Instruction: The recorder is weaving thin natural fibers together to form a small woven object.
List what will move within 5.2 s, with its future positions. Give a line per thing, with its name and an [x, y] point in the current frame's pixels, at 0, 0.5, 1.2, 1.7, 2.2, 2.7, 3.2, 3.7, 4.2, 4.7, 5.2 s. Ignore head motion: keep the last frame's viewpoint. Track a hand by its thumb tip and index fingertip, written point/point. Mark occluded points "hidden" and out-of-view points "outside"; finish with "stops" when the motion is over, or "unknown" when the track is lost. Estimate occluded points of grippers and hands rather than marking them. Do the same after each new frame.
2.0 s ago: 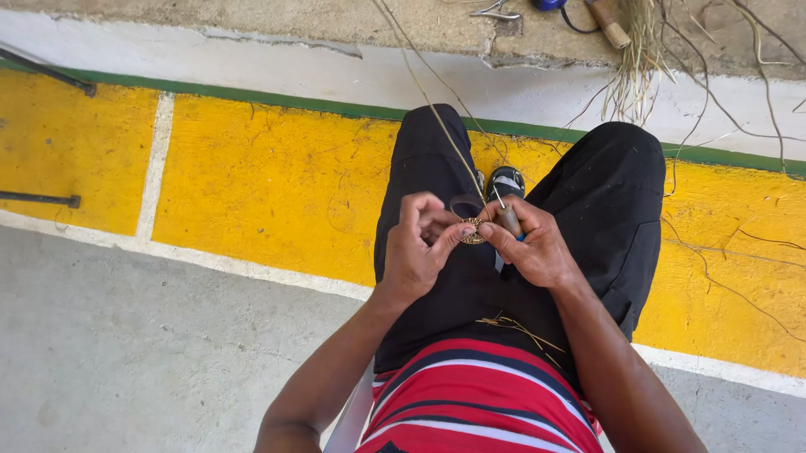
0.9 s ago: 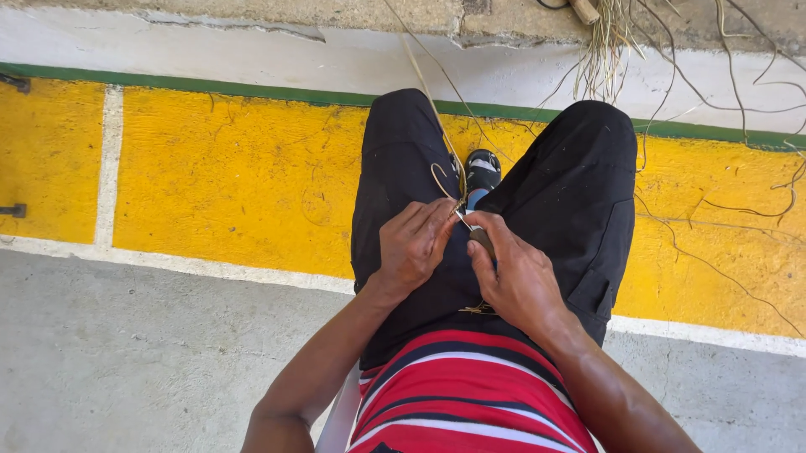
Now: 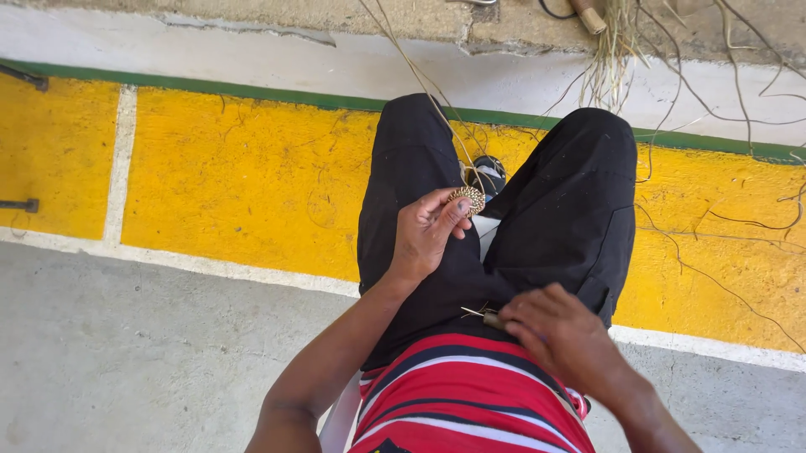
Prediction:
small round woven fiber piece with trailing strands: [469, 200] [480, 210] [519, 202] [508, 197] [496, 196] [495, 199] [528, 219] [523, 222] [406, 176] [401, 173] [408, 174]
awl with wooden and blue handle: [499, 322] [505, 343] stops
left hand: [464, 201]/[471, 194] [471, 209]/[472, 199] [514, 200]/[527, 183] [504, 199]/[520, 186] [490, 197]/[505, 184] [491, 202]/[488, 192] [516, 222]/[529, 201] [486, 218]/[520, 223] [390, 176]/[396, 171] [392, 173]/[396, 162] [393, 183]/[403, 173]
right hand: [511, 332]/[507, 314] [510, 180]/[495, 189] [578, 165]/[571, 171] [531, 220]/[536, 207] [519, 195]/[529, 185] [515, 198]/[527, 188] [535, 228]/[538, 218] [530, 228]/[530, 223] [415, 179]/[417, 172] [410, 177]/[414, 168] [413, 170]/[413, 163]

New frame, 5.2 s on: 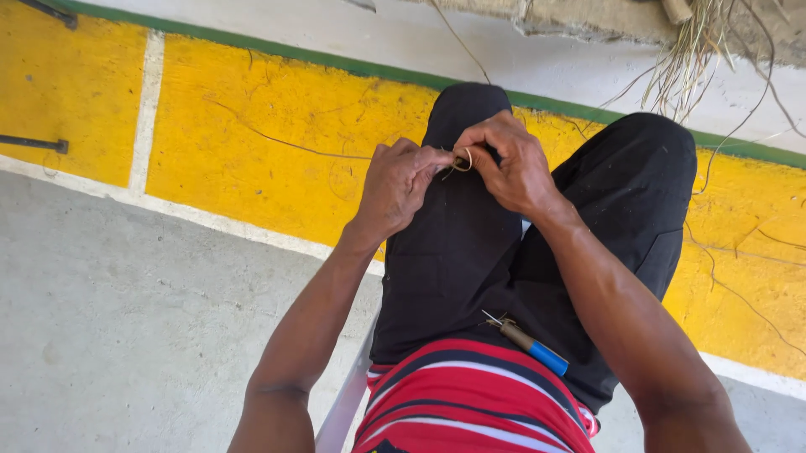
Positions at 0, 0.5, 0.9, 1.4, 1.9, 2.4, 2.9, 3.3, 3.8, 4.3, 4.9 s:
small round woven fiber piece with trailing strands: [456, 161] [457, 169] [456, 171] [444, 169] [442, 164] [438, 165] [435, 166] [436, 167] [437, 169] [448, 173] [439, 171]
right hand: [461, 157]/[462, 150] [470, 149]/[459, 138] [458, 139]/[456, 135] [448, 140]/[443, 135] [457, 134]/[453, 139] [465, 213]/[457, 189] [450, 170]/[456, 160] [446, 173]/[451, 163] [445, 168]/[446, 158] [445, 157]/[434, 156] [447, 184]/[443, 168]

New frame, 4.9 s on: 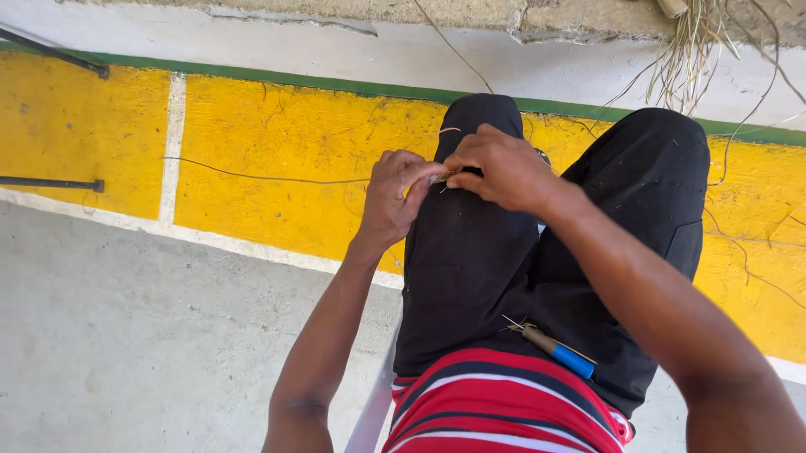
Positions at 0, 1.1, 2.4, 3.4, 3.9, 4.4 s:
small round woven fiber piece with trailing strands: [441, 179] [450, 178] [452, 174] [450, 178] [452, 188] [460, 188]
left hand: [430, 180]/[442, 168] [440, 177]/[443, 169] [443, 176]/[455, 159] [446, 175]/[456, 160] [443, 191]/[459, 178] [452, 189]/[463, 180]
right hand: [450, 190]/[445, 176] [443, 148]/[443, 144] [460, 185]/[469, 174] [456, 176]/[466, 169] [458, 163]/[449, 159] [459, 179]/[455, 176]

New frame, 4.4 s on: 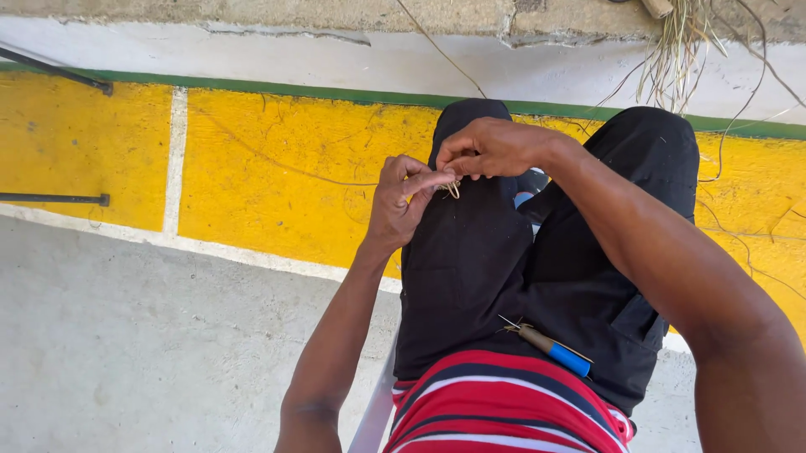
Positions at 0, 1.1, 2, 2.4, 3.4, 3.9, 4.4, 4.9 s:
small round woven fiber piece with trailing strands: [448, 184] [453, 175] [435, 185] [432, 187] [437, 185] [434, 188] [428, 191] [435, 187]
left hand: [441, 185]/[451, 175] [441, 177]/[442, 170] [428, 183]/[437, 167] [430, 183]/[438, 168] [426, 188]/[427, 177] [416, 194]/[391, 194] [418, 202]/[398, 213] [423, 186]/[396, 195]
right hand: [448, 176]/[445, 174] [454, 152]/[458, 171] [449, 184]/[452, 170] [440, 185]/[451, 179] [452, 175]/[447, 163] [444, 197]/[444, 185] stops

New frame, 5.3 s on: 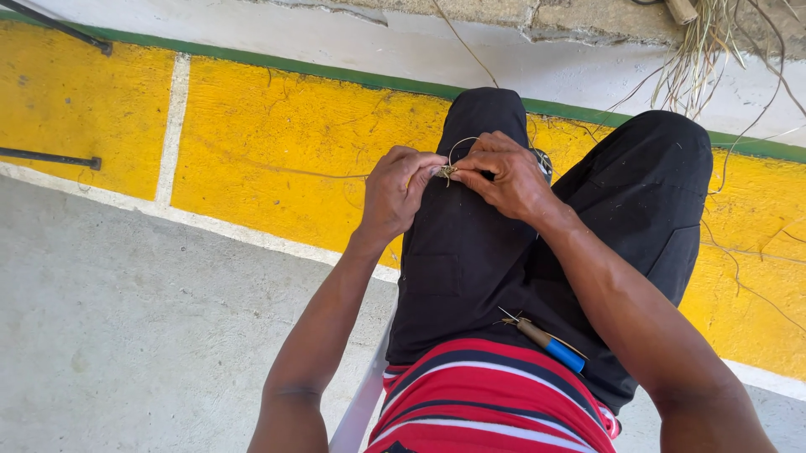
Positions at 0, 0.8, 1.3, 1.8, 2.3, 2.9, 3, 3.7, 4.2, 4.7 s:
left hand: [435, 168]/[441, 157] [440, 168]/[444, 160] [439, 164]/[450, 150] [441, 165]/[453, 151] [443, 168]/[454, 151] [445, 178]/[458, 164] [445, 176]/[462, 164] [436, 168]/[449, 158] [435, 174]/[438, 167] [437, 171]/[437, 167]
right hand: [456, 181]/[457, 170] [460, 149]/[458, 157] [464, 173]/[459, 161] [466, 173]/[469, 168] [463, 168]/[468, 166] [454, 190]/[453, 130] [464, 157]/[458, 144] [453, 177]/[454, 169] [454, 180]/[459, 174] [453, 157]/[450, 161]

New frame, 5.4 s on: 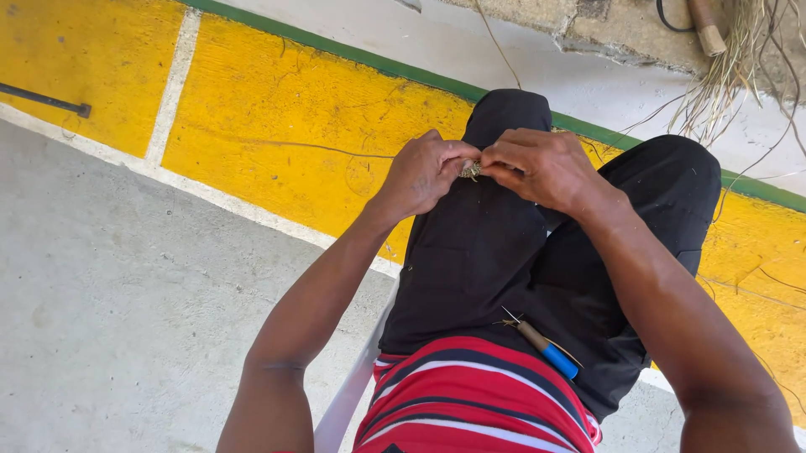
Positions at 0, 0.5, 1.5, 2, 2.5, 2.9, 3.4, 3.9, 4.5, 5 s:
awl with wooden and blue handle: [545, 347] [545, 347] [545, 347] [545, 347] [545, 347] [545, 347] [545, 347] [545, 347] [543, 335] [519, 223]
left hand: [466, 164]/[479, 156] [468, 165]/[482, 156] [471, 168]/[467, 161] [478, 177]/[472, 171] [466, 165]/[465, 156] [450, 167]/[465, 151] [461, 177]/[450, 162] [473, 168]/[475, 160] [475, 157]/[461, 146] [482, 173]/[473, 159]
right hand: [485, 177]/[486, 165] [480, 174]/[484, 151] [486, 150]/[482, 147] [482, 163]/[480, 163] [479, 166]/[480, 155] [474, 163]/[474, 154] [475, 166]/[473, 157] [480, 162]/[478, 151] [542, 359]/[542, 341] [509, 235]/[516, 195]

